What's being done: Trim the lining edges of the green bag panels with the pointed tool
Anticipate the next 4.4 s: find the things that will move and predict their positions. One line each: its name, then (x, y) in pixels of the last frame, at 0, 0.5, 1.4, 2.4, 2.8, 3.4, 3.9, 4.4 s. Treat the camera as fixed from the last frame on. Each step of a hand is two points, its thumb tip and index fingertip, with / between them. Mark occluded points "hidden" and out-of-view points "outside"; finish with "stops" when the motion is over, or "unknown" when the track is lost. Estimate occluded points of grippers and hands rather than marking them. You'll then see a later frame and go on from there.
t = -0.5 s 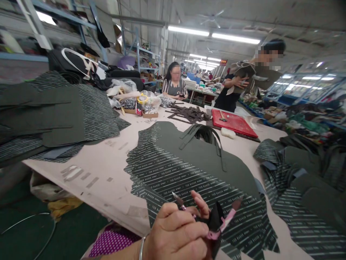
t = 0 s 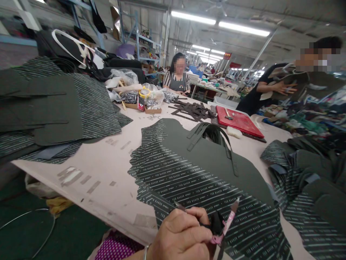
pointed trimming tool with pink and black wrapped handle: (216, 227) (228, 216) (244, 201) (208, 205) (213, 208) (217, 208) (213, 208) (208, 228)
green bag panel with strap and printed lining: (200, 173) (200, 173) (197, 178) (183, 194) (177, 202) (177, 203) (180, 202) (170, 216)
left hand: (205, 239)/(205, 255) (174, 165)/(177, 163) (191, 154)/(185, 146) unknown

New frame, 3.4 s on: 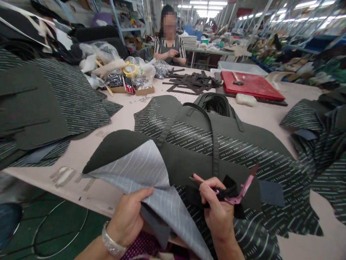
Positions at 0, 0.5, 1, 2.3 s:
pointed trimming tool with pink and black wrapped handle: (230, 193) (224, 193) (220, 216) (223, 214)
green bag panel with strap and printed lining: (184, 186) (187, 185) (179, 198) (174, 198)
left hand: (155, 189)/(155, 187) (164, 179)/(166, 177) (158, 190)/(164, 191) (156, 192)/(159, 187)
right hand: (202, 184)/(202, 197) (195, 186)/(194, 197) (192, 200)/(191, 212) (193, 200)/(192, 214)

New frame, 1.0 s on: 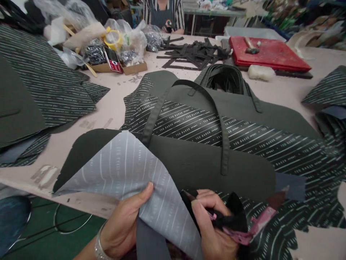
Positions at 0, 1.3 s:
left hand: (157, 187)/(164, 188) (155, 189)/(159, 182)

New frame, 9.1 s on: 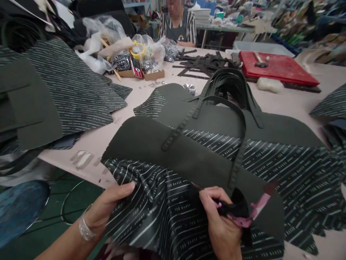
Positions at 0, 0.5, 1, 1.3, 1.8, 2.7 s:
pointed trimming tool with pink and black wrapped handle: (238, 210) (237, 209) (240, 209) (238, 207) (229, 206) (226, 208)
green bag panel with strap and printed lining: (189, 184) (188, 184) (197, 186) (197, 183) (192, 184) (189, 184)
left hand: (138, 178)/(144, 181) (136, 194)/(149, 186) (175, 172)/(177, 169) (181, 170)/(180, 168) (174, 173)/(176, 176) (176, 175)/(175, 178)
right hand: (204, 191)/(203, 205) (205, 191)/(204, 203) (207, 192)/(205, 205) (207, 188)/(203, 199) (199, 186)/(196, 197) (194, 187)/(191, 197)

